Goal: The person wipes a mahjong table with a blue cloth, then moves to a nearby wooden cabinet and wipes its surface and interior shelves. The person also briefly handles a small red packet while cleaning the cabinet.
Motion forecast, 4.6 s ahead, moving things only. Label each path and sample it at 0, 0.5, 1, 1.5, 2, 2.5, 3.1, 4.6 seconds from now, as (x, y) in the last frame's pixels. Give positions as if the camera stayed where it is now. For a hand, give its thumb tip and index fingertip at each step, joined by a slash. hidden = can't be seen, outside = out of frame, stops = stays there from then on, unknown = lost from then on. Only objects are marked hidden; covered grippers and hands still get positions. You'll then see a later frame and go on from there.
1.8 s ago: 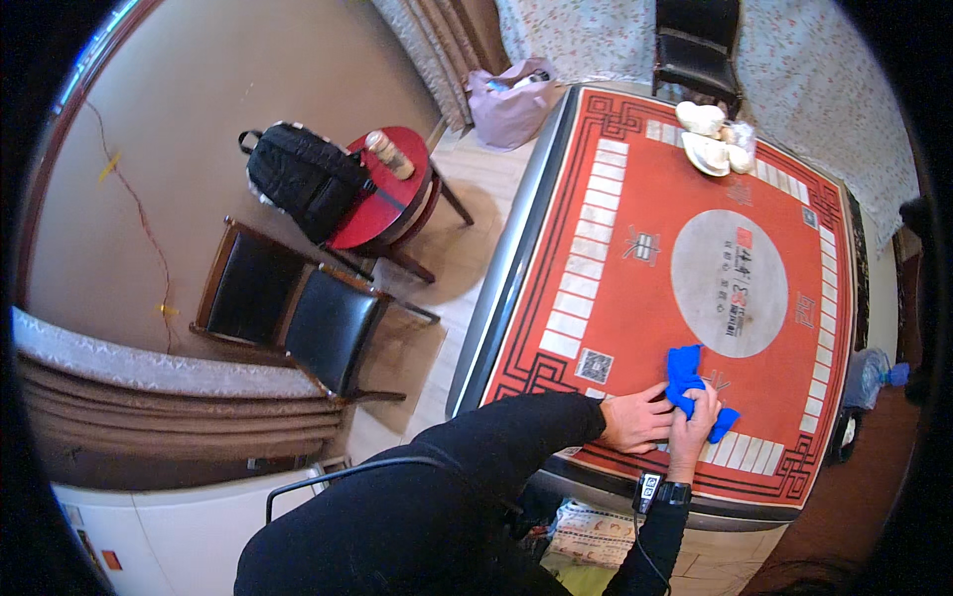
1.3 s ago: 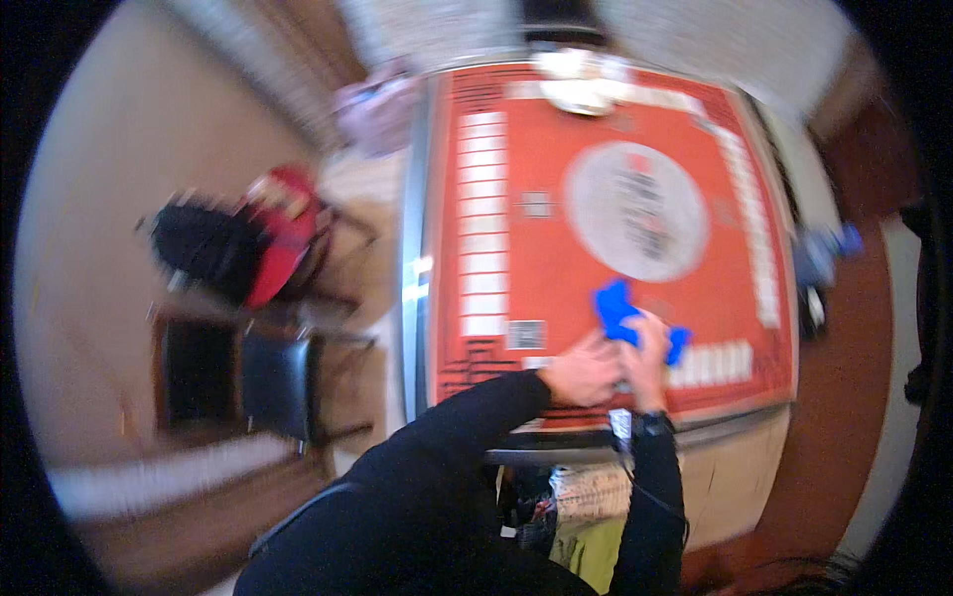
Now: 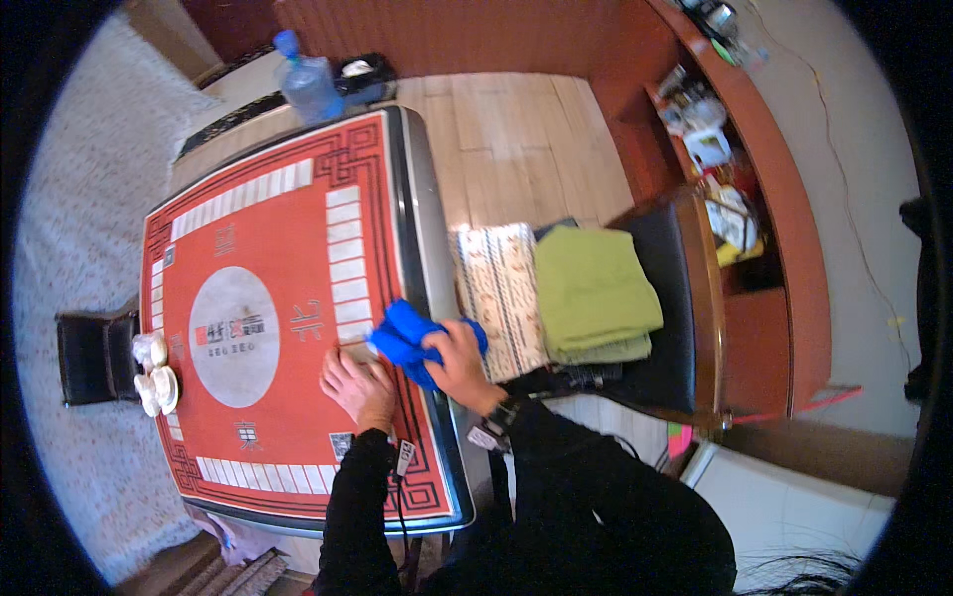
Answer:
blue cloth: (421, 341) (420, 390) (433, 433) (454, 434) (452, 408) (448, 406) (444, 403) (450, 394)
left hand: (368, 361)/(343, 350) (364, 356)/(336, 346) (374, 357)/(343, 345) (408, 410)/(383, 394) (407, 411)/(386, 400) (410, 413)/(389, 401) (427, 414)/(405, 396) (426, 411)/(407, 395)
right hand: (429, 367)/(429, 351) (424, 406)/(422, 390) (439, 452)/(437, 437) (459, 446)/(462, 430) (454, 422)/(457, 406) (452, 420)/(454, 403) (451, 416)/(445, 401) (464, 413)/(460, 398)

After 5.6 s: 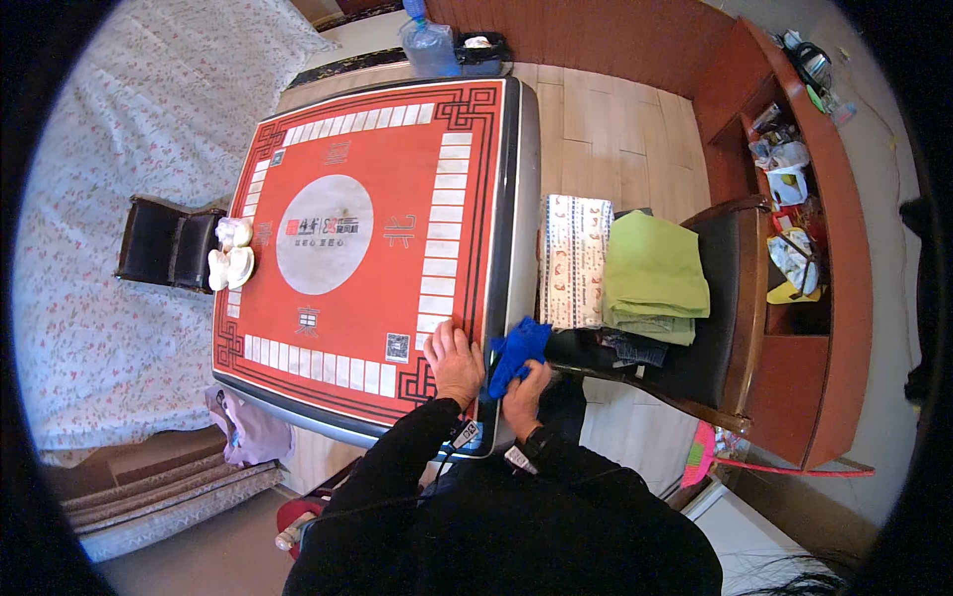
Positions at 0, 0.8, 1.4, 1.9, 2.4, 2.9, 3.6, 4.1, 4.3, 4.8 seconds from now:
blue cloth: (520, 353) (504, 369) (487, 392) (499, 402) (500, 375) (504, 373) (502, 374) (522, 405) (570, 460) (648, 473)
left hand: (474, 344)/(459, 329) (493, 399)/(488, 370) (472, 410)/(461, 393) (486, 423)/(479, 405) (492, 397)/(480, 379) (498, 396)/(486, 377) (491, 393)/(483, 377) (515, 424)/(516, 414) (571, 455)/(567, 446) (654, 470)/(659, 452)
right hand: (513, 377)/(527, 359) (494, 388)/(498, 372) (478, 412)/(480, 395) (492, 422)/(495, 407) (494, 396)/(498, 381) (498, 395)/(503, 377) (491, 395)/(502, 376) (516, 433)/(528, 411) (570, 468)/(579, 450) (642, 480)/(653, 468)

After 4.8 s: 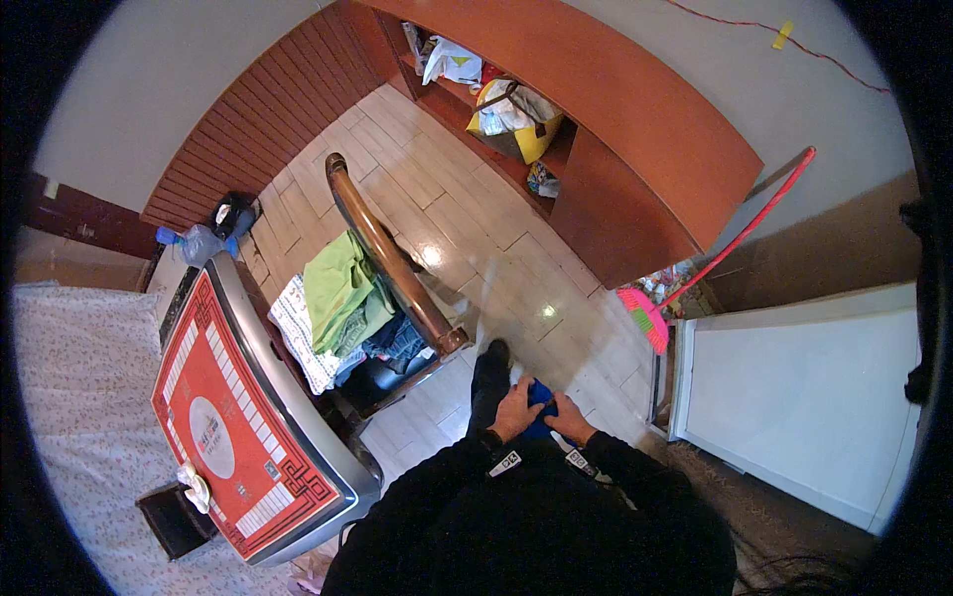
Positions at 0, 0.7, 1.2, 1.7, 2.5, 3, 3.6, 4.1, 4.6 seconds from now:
blue cloth: (541, 407) (647, 226) (638, 192) (632, 201) (602, 181) (601, 205) (600, 224) (618, 242) (613, 259)
left hand: (540, 402)/(530, 384) (635, 247)/(625, 241) (634, 213)/(625, 213) (630, 210)/(623, 214) (604, 197)/(603, 195) (638, 229)/(631, 228) (619, 226)/(611, 230) (631, 252)/(631, 256) (632, 264)/(628, 267)
right hand: (542, 416)/(547, 397) (646, 231)/(635, 221) (628, 209)/(622, 203) (623, 210)/(619, 209) (599, 194)/(599, 193) (608, 233)/(611, 231) (598, 229)/(598, 228) (625, 250)/(626, 251) (622, 267)/(623, 267)

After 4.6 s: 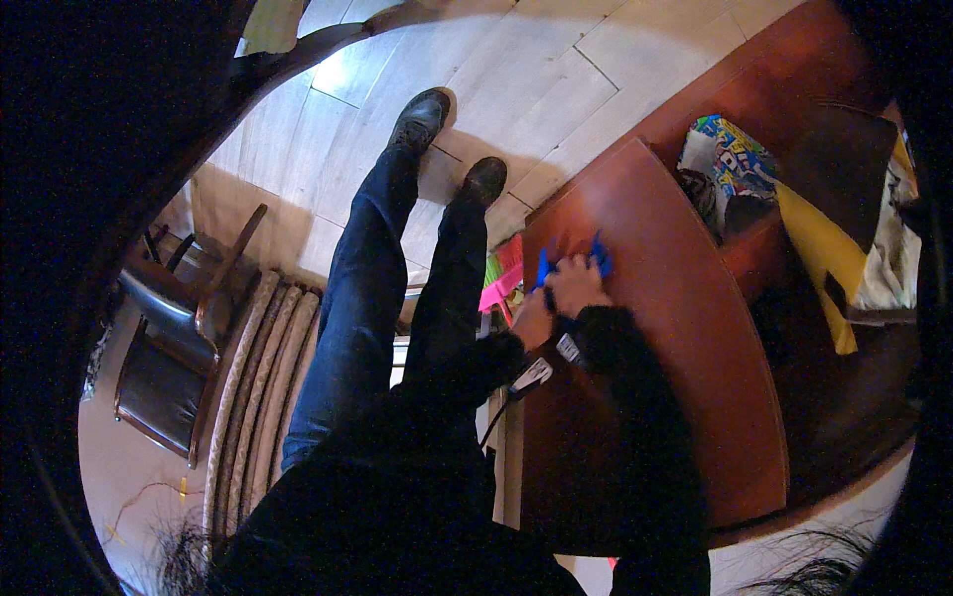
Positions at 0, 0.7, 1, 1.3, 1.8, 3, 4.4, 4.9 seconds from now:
blue cloth: (569, 268) (548, 244) (616, 210) (633, 213) (705, 256) (535, 401) hidden hidden
left hand: (557, 308)/(555, 294) (540, 279)/(538, 265) (597, 251)/(598, 230) (608, 269)/(613, 244) (644, 318)/(657, 302) (571, 356)/(561, 344) unknown
right hand: (553, 289)/(554, 285) (529, 260)/(530, 257) (597, 222)/(600, 221) (604, 231)/(607, 227) (646, 269)/(653, 255) (546, 410)/(562, 382) unknown

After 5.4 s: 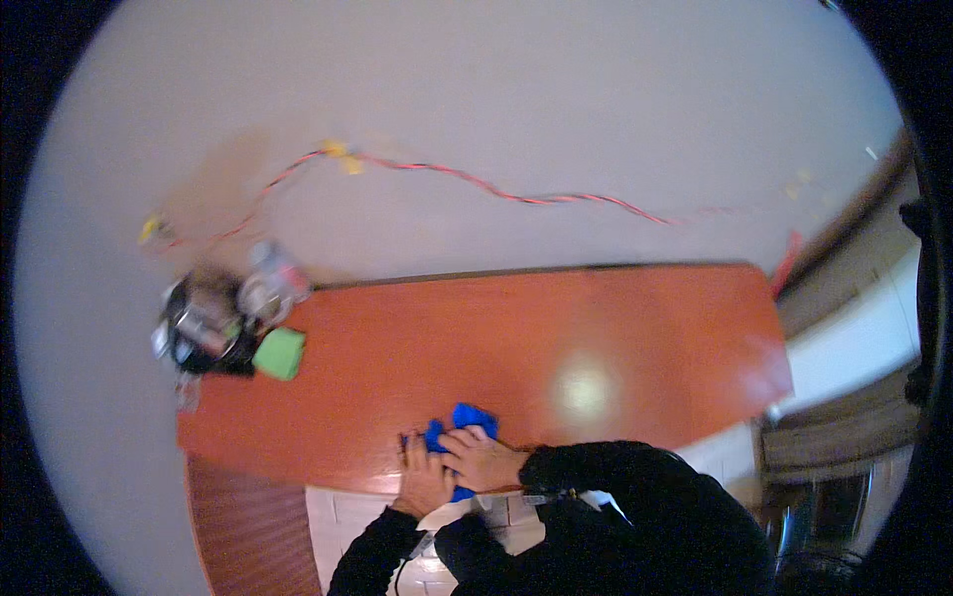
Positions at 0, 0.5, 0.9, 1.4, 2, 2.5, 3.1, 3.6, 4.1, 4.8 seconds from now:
blue cloth: (459, 438) (471, 434) (468, 432) (464, 439) (456, 441) (463, 483) (486, 545) (521, 456) (476, 458) (429, 503)
left hand: (453, 473)/(436, 458) (457, 451)/(445, 438) (450, 445)/(440, 428) (440, 447)/(435, 424) (454, 444)/(449, 428) (460, 493)/(450, 472) (470, 557)/(474, 553) (412, 449)/(392, 442) (438, 452)/(415, 445) (433, 514)/(413, 494)
right hand: (457, 481)/(444, 461) (454, 464)/(454, 442) (449, 459)/(451, 442) (446, 460)/(450, 445) (450, 441)/(447, 415) (471, 481)/(462, 465) (492, 544)/(490, 540) (521, 463)/(525, 457) (481, 463)/(480, 457) (430, 511)/(423, 509)

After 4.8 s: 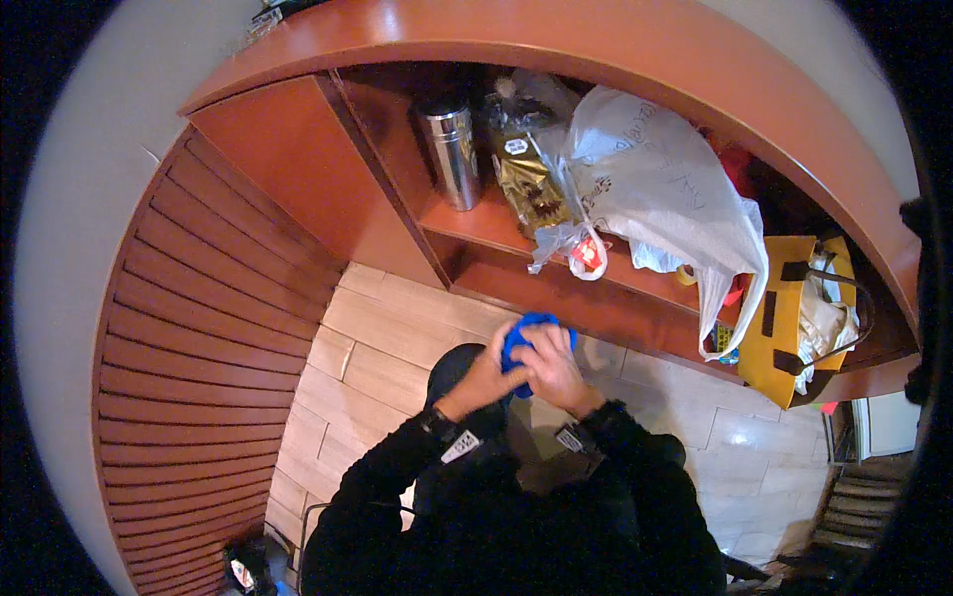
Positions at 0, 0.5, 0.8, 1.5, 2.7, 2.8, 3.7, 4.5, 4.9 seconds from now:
blue cloth: (533, 343) (482, 236) (488, 230) (618, 344) (485, 287) (503, 284) (641, 343) (645, 361) (597, 347)
left hand: (531, 364)/(513, 316) (467, 256)/(464, 228) (474, 241)/(472, 210) (579, 376)/(574, 353) (508, 294)/(510, 294) (508, 295)/(508, 296) (524, 298)/(527, 305) (559, 322)/(562, 325) (550, 316)/(553, 320)
right hand: (525, 360)/(519, 349) (473, 263)/(475, 246) (480, 254)/(481, 234) (626, 358)/(630, 348) (502, 300)/(504, 294) (519, 280)/(522, 277) (643, 361)/(650, 352) (650, 357)/(655, 352) (605, 355)/(605, 348)

